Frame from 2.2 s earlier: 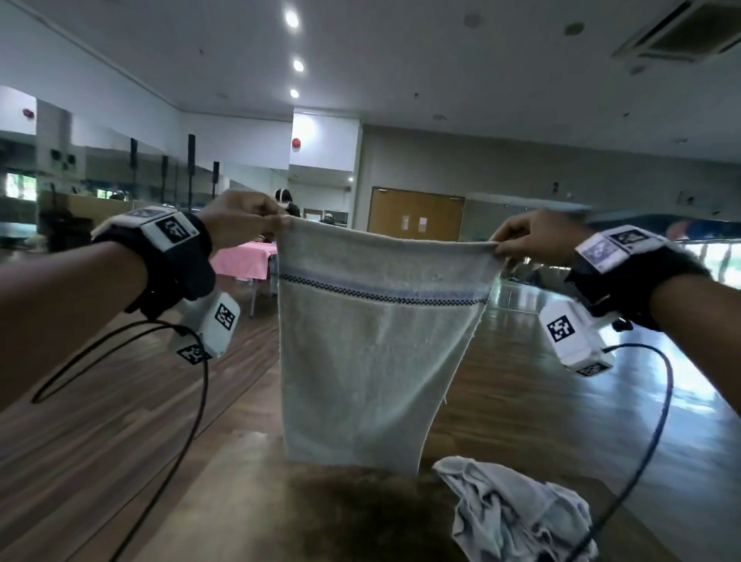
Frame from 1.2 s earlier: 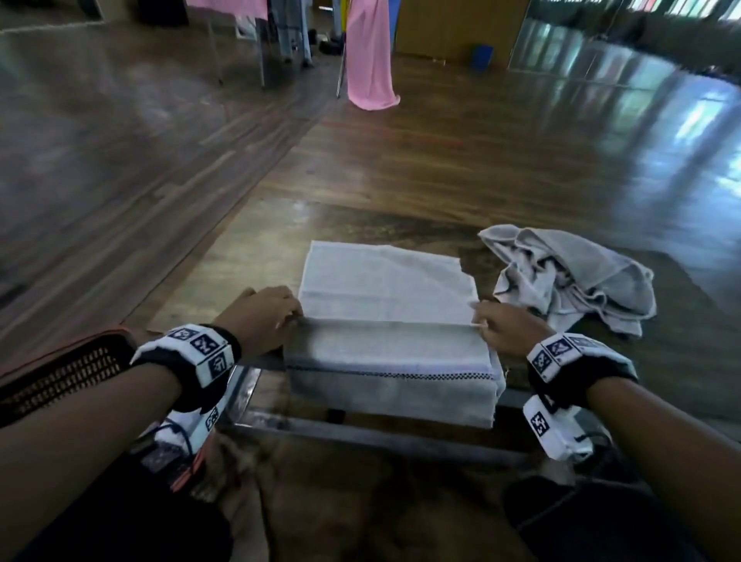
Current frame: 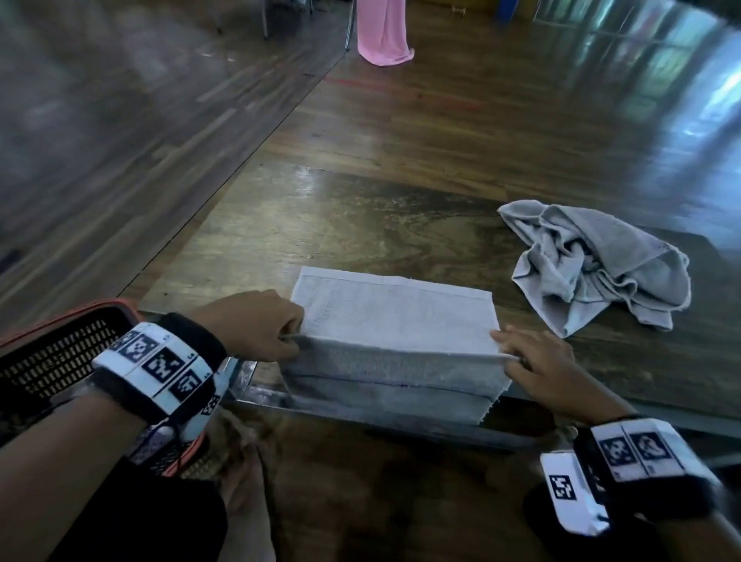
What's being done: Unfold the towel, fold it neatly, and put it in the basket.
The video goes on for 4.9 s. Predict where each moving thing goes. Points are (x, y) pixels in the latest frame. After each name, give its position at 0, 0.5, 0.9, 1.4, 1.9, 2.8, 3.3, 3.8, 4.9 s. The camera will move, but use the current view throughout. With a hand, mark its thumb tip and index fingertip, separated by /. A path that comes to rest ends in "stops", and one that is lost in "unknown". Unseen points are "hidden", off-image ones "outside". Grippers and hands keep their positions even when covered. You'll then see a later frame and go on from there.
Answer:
white towel with checkered stripe: (396, 345) (401, 348) (394, 352) (396, 348) (393, 361) (423, 417) (410, 395) (439, 149) (402, 308)
left hand: (290, 346)/(278, 339) (305, 271)/(302, 266) (310, 276)/(307, 275) (304, 284)/(307, 276) (298, 300)/(290, 290) (246, 296)/(236, 292) (219, 276)/(232, 250) outside (302, 302)/(305, 301)
right hand: (504, 361)/(491, 345) (506, 290)/(503, 291) (485, 295)/(481, 297) (487, 301)/(481, 299) (505, 333)/(505, 331) (619, 319)/(626, 316) (635, 328)/(622, 310) (706, 49)/(708, 22) (500, 329)/(498, 320)

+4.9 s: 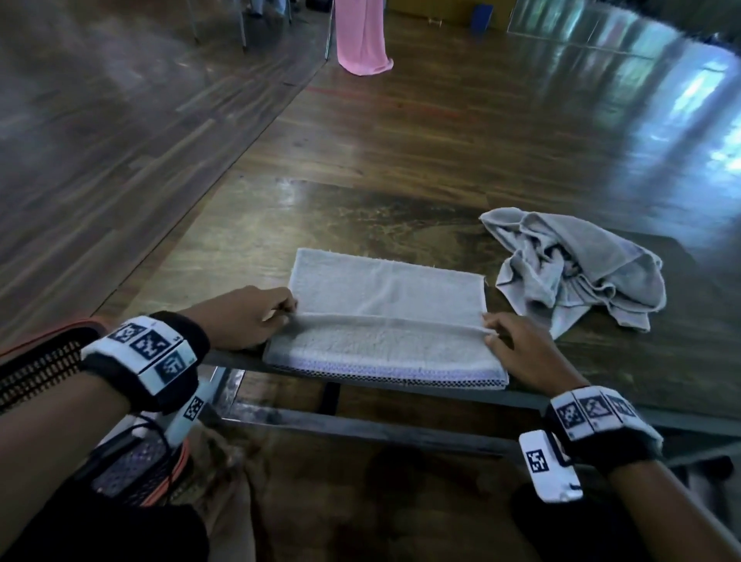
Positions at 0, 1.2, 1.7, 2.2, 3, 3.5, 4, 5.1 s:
white towel with checkered stripe: (388, 320) (387, 331) (388, 283) (390, 283) (386, 291) (386, 291) (397, 325) (397, 329)
left hand: (286, 318)/(289, 317) (297, 273)/(301, 264) (281, 303)/(291, 293) (291, 306)/(303, 297) (278, 305)/(284, 304) (289, 319)/(297, 303) (364, 328)/(367, 309) (296, 334)/(279, 322)
right hand: (485, 337)/(483, 328) (487, 290)/(476, 283) (494, 335)/(483, 319) (492, 324)/(485, 318) (490, 332)/(484, 328) (472, 340)/(471, 317) (458, 324)/(460, 334) (447, 292)/(458, 291)

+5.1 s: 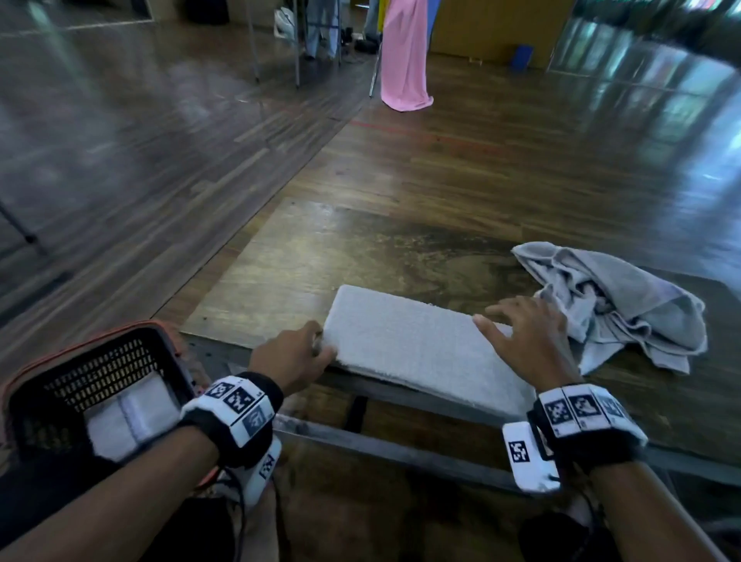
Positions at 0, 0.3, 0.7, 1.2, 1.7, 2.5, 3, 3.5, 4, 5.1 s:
white towel with checkered stripe: (426, 349) (408, 345) (403, 337) (393, 321) (382, 327) (386, 332) (403, 339) (427, 369) (428, 368) (430, 359)
left hand: (334, 345)/(318, 334) (336, 350)/(315, 356) (333, 330)/(313, 335) (362, 329)/(364, 311) (370, 379)/(374, 362) (361, 326)/(372, 311) (372, 325)/(375, 333) (395, 320)/(409, 314) (398, 316)/(400, 319) (392, 307)/(389, 307)
right hand: (476, 317)/(486, 317) (373, 293)/(385, 292) (349, 271)/(349, 271) (427, 267)/(418, 269) (434, 318)/(432, 319) (422, 331)/(412, 335) (444, 352)/(433, 352) (460, 331)/(467, 330) (467, 328)/(469, 316) (464, 317)/(468, 316)

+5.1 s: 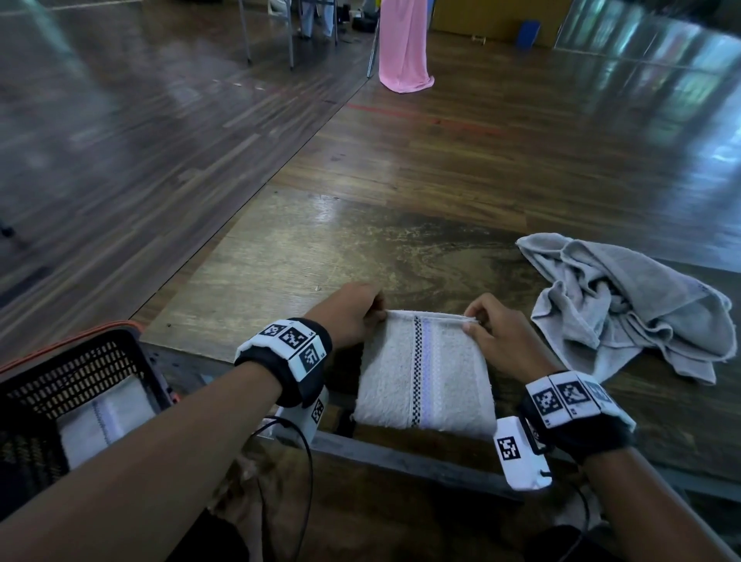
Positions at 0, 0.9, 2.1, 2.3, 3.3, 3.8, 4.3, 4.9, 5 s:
white towel with checkered stripe: (424, 371) (422, 374) (423, 376) (424, 377) (429, 370) (423, 368) (424, 371) (451, 449) (448, 511)
left hand: (382, 311)/(379, 312) (390, 316)/(391, 319) (391, 311)/(395, 316) (408, 318)/(410, 315) (423, 340)/(426, 321) (402, 337)/(391, 303) (387, 354)/(356, 374) (390, 441)/(386, 449) (387, 492)/(384, 503)
right hand: (463, 323)/(467, 322) (462, 336)/(466, 332) (468, 327)/(464, 331) (466, 329)/(466, 331) (446, 342)/(450, 334) (464, 353)/(492, 324) (456, 363)/(485, 396) (514, 464)/(521, 419) (520, 539)/(512, 477)

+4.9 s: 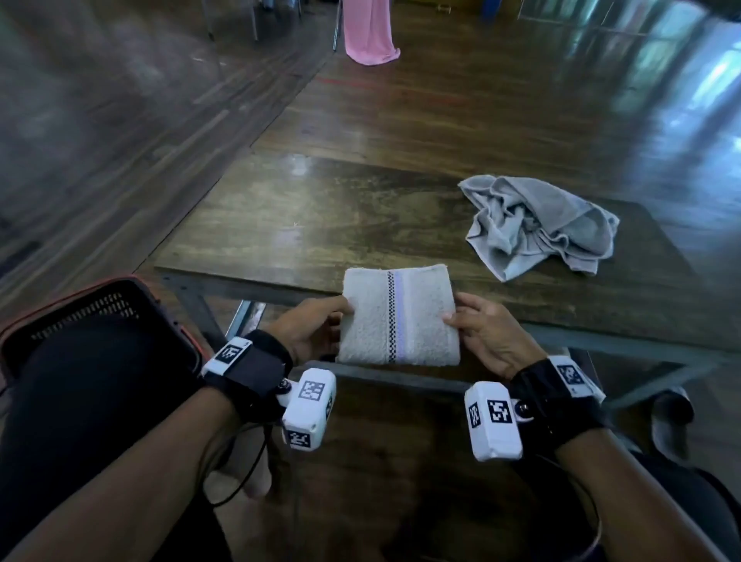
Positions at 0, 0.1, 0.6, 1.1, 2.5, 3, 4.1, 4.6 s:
white towel with checkered stripe: (398, 316) (395, 350) (232, 426) (15, 379) (115, 356) (115, 358) outside hidden
left hand: (354, 313)/(352, 317) (352, 337)/(350, 343) (187, 375)/(207, 345) outside (80, 373)/(74, 372) (98, 362)/(77, 356) (31, 199)/outside (342, 108)/(317, 109)
right hand: (440, 318)/(451, 299) (441, 356)/(441, 329) (337, 375)/(323, 339) (115, 330)/(106, 325) (139, 333)/(140, 331) (122, 349)/(125, 329) (167, 223)/(186, 229) (556, 136)/(551, 156)

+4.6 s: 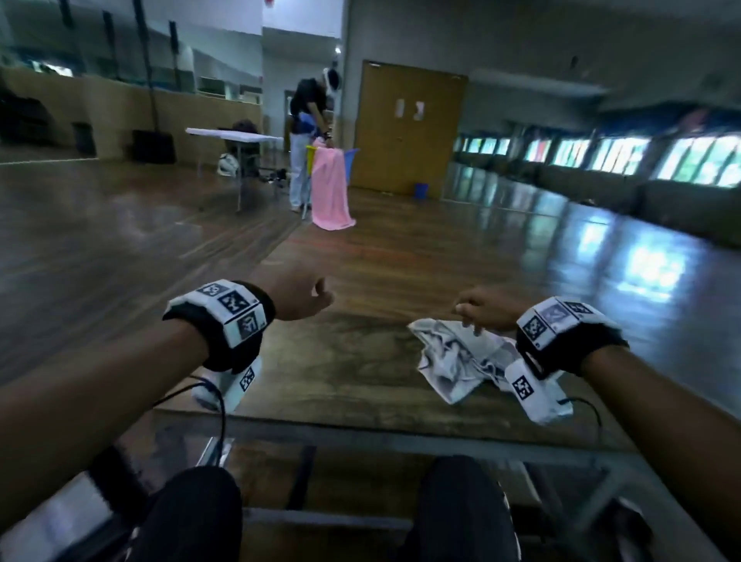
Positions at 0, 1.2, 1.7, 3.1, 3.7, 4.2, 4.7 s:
white towel with checkered stripe: (477, 352) (476, 349) (501, 272) (367, 243) (344, 371) (350, 367) (350, 367)
left hand: (333, 293)/(316, 291) (463, 338)/(467, 339) (445, 252)/(441, 257) (290, 80)/(291, 82) (271, 370)/(277, 368) (284, 389)/(294, 385) (276, 394)/(285, 393)
right hand: (457, 307)/(458, 316) (491, 346)/(492, 351) (577, 212)/(567, 216) (491, 118)/(489, 114) (422, 378)/(419, 377) (421, 399)/(416, 398) (425, 416)/(418, 409)

